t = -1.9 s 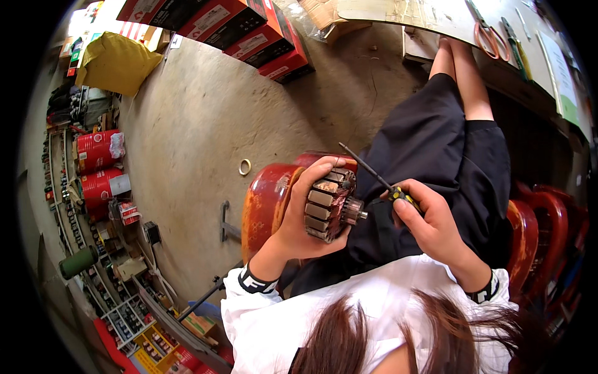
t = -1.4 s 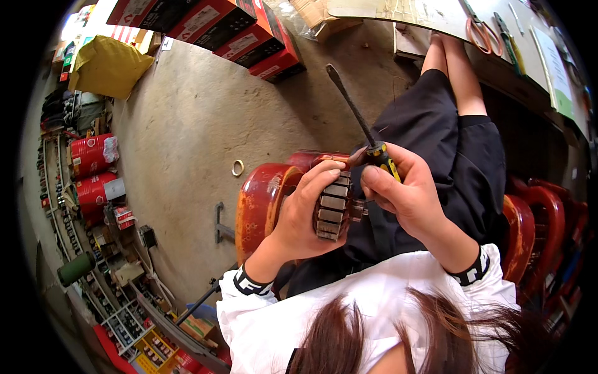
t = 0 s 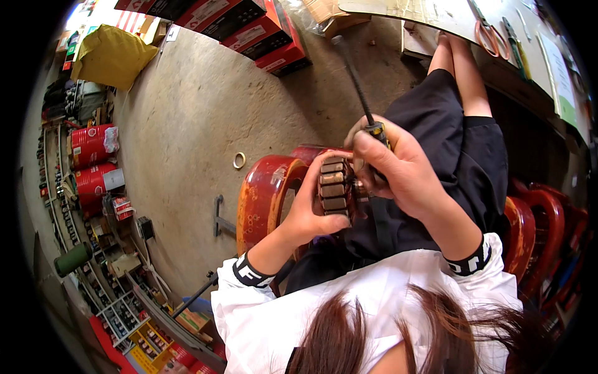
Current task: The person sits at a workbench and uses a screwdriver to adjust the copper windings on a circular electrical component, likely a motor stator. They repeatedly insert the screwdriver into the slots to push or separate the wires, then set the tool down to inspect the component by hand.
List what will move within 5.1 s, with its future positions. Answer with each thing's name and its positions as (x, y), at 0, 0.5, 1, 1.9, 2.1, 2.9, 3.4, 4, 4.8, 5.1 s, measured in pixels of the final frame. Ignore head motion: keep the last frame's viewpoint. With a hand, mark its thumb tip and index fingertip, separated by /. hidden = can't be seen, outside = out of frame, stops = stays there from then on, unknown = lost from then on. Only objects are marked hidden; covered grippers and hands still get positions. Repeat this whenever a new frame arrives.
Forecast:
round motor stator with copper windings: (338, 188) (325, 176) (327, 178) (321, 172) (315, 169) (312, 181) (322, 190) (327, 196) (355, 197) (390, 181)
screwdriver with yellow and black handle: (368, 115) (404, 191) (404, 189) (380, 183) (374, 179) (389, 156) (347, 152) (383, 120) (405, 117) (426, 115)
left hand: (347, 221)/(345, 154) (338, 207)/(326, 143) (348, 211)/(322, 144) (341, 196)/(311, 148) (337, 190)/(306, 146) (321, 214)/(316, 140) (330, 224)/(332, 147) (328, 236)/(342, 152) (340, 234)/(363, 155) (359, 197)/(381, 144)
right hand: (360, 135)/(353, 148) (420, 201)/(410, 189) (422, 203)/(409, 186) (412, 208)/(392, 178) (402, 203)/(386, 176) (396, 188)/(392, 158) (345, 189)/(335, 169) (366, 155)/(363, 149) (390, 145)/(383, 138) (408, 143)/(403, 132)

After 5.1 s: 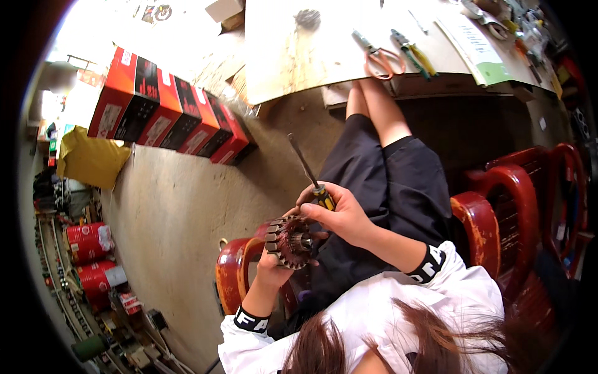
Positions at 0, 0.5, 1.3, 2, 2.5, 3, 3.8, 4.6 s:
round motor stator with copper windings: (291, 242) (318, 140) (336, 61) (347, 47) stops
screwdriver with yellow and black handle: (314, 180) (372, 100) (372, 57) (411, 70) (417, 67) (414, 65) (411, 67) (413, 71)
short piece of copper wire: hidden (348, 120) (350, 71) (381, 80) (392, 82) (392, 81) (385, 84) hidden
left hand: (271, 259)/(298, 211) (283, 129)/(331, 121) (329, 59)/(334, 73) (372, 79)/(372, 77) (387, 83)/(387, 77) (388, 82)/(387, 76) (362, 88)/(370, 91) (355, 60)/(337, 46)
right hand: (304, 208)/(300, 201) (353, 118)/(350, 117) (354, 70)/(352, 68) (391, 80)/(389, 78) (399, 83)/(398, 83) (399, 82)/(398, 84) (391, 84)/(392, 88) (390, 79)/(387, 90)

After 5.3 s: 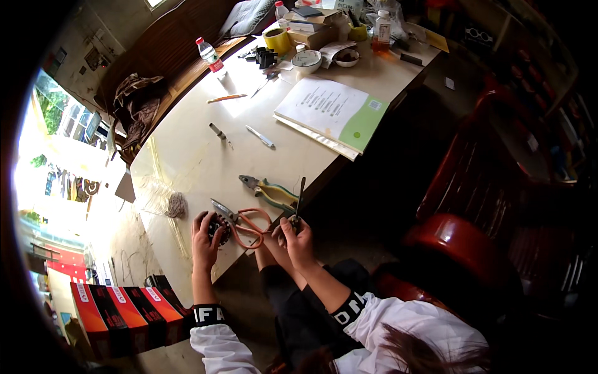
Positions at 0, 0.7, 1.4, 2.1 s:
screwdriver with yellow and black handle: (298, 208) (283, 185) (277, 178) (277, 178)
left hand: (220, 230)/(212, 215) (243, 249)/(231, 227) outside unknown
right hand: (281, 219)/(281, 229) (284, 202)/(290, 179) (270, 215)/(294, 175) (280, 246)/(291, 211)

